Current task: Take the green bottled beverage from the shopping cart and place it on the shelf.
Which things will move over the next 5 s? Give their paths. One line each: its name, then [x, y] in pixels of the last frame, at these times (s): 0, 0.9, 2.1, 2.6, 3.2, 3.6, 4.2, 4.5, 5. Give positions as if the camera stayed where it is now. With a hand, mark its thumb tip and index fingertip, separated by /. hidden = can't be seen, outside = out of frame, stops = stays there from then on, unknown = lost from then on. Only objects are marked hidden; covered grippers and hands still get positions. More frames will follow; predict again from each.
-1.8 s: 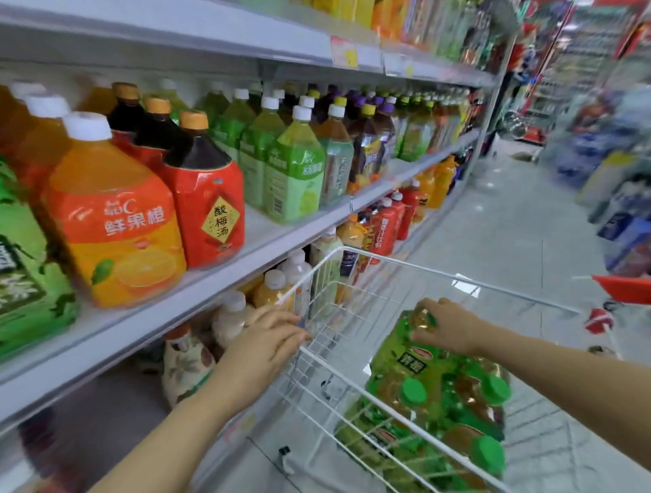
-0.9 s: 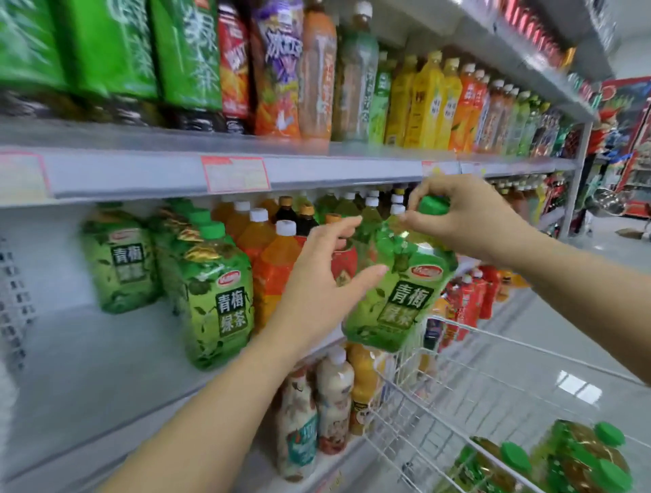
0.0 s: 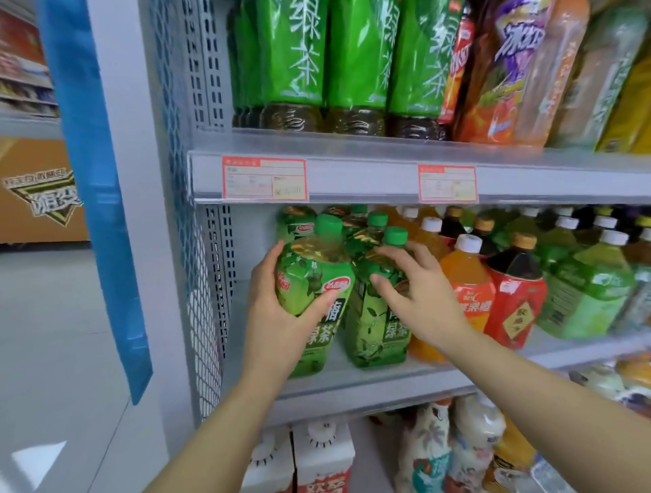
green plum tea bottle: [313, 300] [306, 262] hidden [302, 226] stops
green plum tea bottle: hidden hidden outside outside [382, 406] [312, 312] [313, 283] [319, 280] hidden
left hand: [343, 294]/[288, 234] [319, 248]/[280, 224] outside/[624, 480] [619, 401]/[636, 367] [423, 400]/[375, 299] [341, 305]/[286, 250] [330, 263]/[287, 237] [326, 260]/[280, 233] [601, 435]/[617, 431]
right hand: [372, 274]/[374, 250] [376, 273]/[376, 251] outside outside [380, 310]/[384, 299] [382, 310]/[379, 257] [379, 313]/[384, 253] [387, 316]/[389, 256] outside

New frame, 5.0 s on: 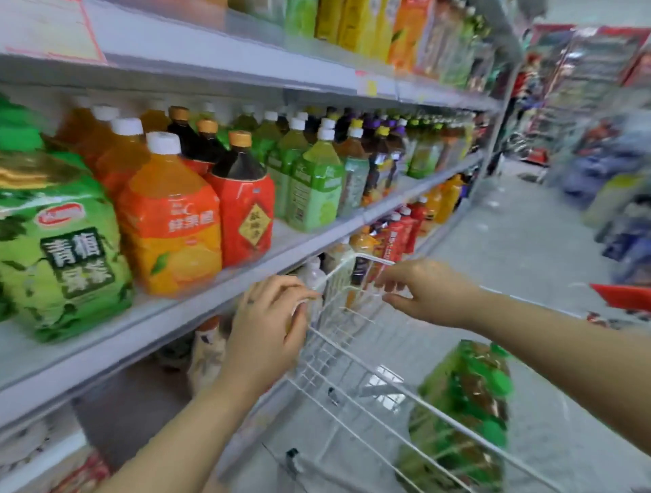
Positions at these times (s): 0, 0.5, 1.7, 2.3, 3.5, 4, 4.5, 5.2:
green plum tea bottle: [463, 366] [458, 365] outside outside outside stops
green plum tea bottle: [463, 398] [463, 398] [463, 398] [463, 398] [463, 398] [466, 402] [466, 390] [223, 270]
left hand: [302, 303]/[314, 294] [357, 326]/[369, 330] [100, 234]/outside outside [290, 298]/[301, 281] [383, 340]/[385, 338] [382, 337]/[386, 337] [281, 250]/[184, 139]
right hand: [382, 295]/[375, 286] [473, 358]/[474, 337] outside [15, 241]/outside [359, 308]/[351, 299] [481, 398]/[470, 369] [461, 361]/[464, 353] [221, 149]/[222, 115]

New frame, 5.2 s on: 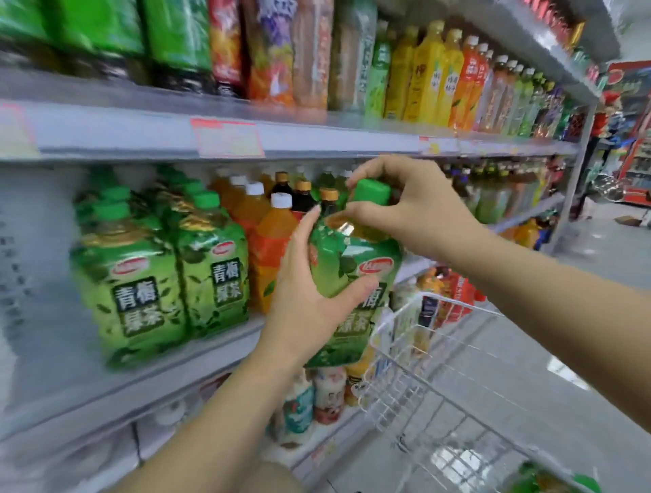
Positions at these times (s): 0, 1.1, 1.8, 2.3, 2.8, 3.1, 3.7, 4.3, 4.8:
green plum tea bottle: [352, 283] outside [20, 262] hidden hidden hidden outside stops
green plum tea bottle: [549, 482] [549, 482] [549, 482] [549, 482] outside [546, 456] [373, 285] [9, 305] outside
left hand: [383, 274]/[325, 203] [60, 258]/outside [41, 257]/outside [382, 324]/[390, 304] [447, 367]/[455, 380] [452, 367]/[459, 375] [386, 254]/[358, 190] [117, 289]/[27, 240] [60, 243]/outside
right hand: [344, 208]/[349, 188] [146, 284]/[112, 235] [144, 288]/[109, 230] [450, 361]/[430, 342] outside/[548, 479] [544, 436]/[539, 425] [372, 219]/[366, 206] [121, 255]/[99, 213] [154, 279]/[121, 233]

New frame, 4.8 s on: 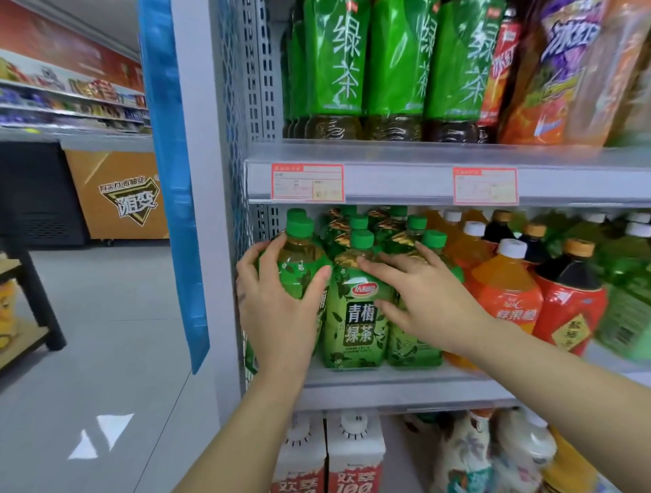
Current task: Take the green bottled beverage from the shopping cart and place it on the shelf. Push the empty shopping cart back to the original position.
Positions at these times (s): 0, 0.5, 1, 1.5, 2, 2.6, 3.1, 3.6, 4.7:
green plum tea bottle: [298, 285] [295, 299] [287, 287] hidden hidden hidden hidden hidden hidden
left hand: [329, 264]/[286, 231] [308, 267]/[280, 240] [329, 309]/[320, 273] outside outside outside unknown
right hand: [374, 304]/[358, 259] [376, 307]/[361, 259] [383, 325]/[371, 274] outside outside unknown

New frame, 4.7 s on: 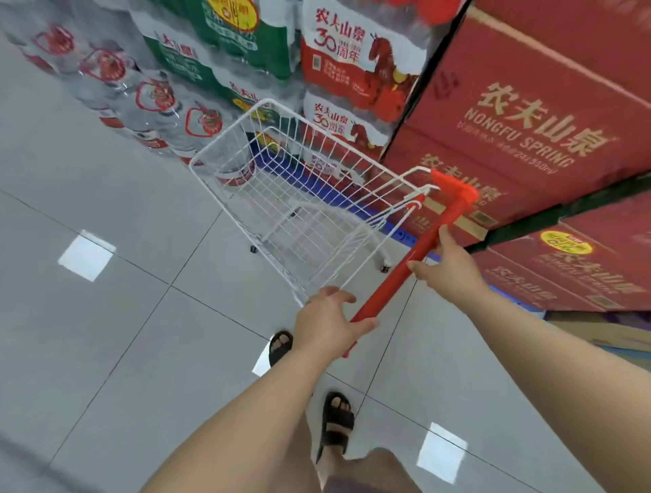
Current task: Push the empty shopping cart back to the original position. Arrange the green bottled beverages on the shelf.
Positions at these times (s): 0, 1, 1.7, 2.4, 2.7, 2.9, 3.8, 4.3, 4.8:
white shopping cart with red handle: [315, 208] [317, 135] [317, 135] hidden hidden hidden hidden hidden hidden
left hand: [381, 316]/[358, 293] [333, 230]/[312, 219] outside unknown
right hand: [406, 261]/[444, 220] [345, 198]/[332, 191] outside unknown

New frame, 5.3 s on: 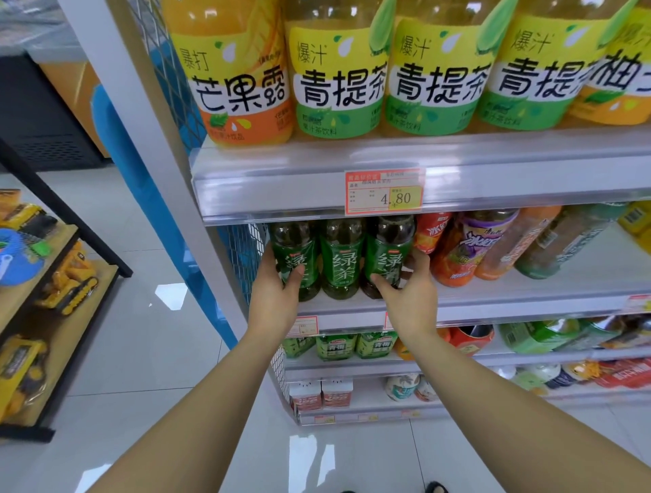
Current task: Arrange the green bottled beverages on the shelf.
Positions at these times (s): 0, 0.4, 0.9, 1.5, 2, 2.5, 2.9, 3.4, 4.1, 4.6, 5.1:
yellow-capped green tea bottle: [388, 254] [389, 252] [389, 252] [389, 252] [389, 252] [389, 252] [389, 251] [390, 249] [391, 240] stops
left hand: [300, 262]/[281, 235] [299, 277]/[278, 243] [298, 277]/[281, 244] [295, 277]/[298, 260] [293, 276]/[291, 261] [302, 264]/[278, 236] [303, 270]/[279, 241] [303, 271]/[279, 241] [341, 311]/[335, 284] stops
right hand: [372, 272]/[403, 248] [337, 313]/[328, 276] [335, 317]/[325, 268] [334, 268]/[355, 255] [332, 267]/[354, 271] [329, 271]/[358, 256] [373, 281]/[403, 254] [378, 271]/[397, 239] [362, 315]/[371, 286] [362, 312]/[371, 286] [346, 352]/[353, 321]

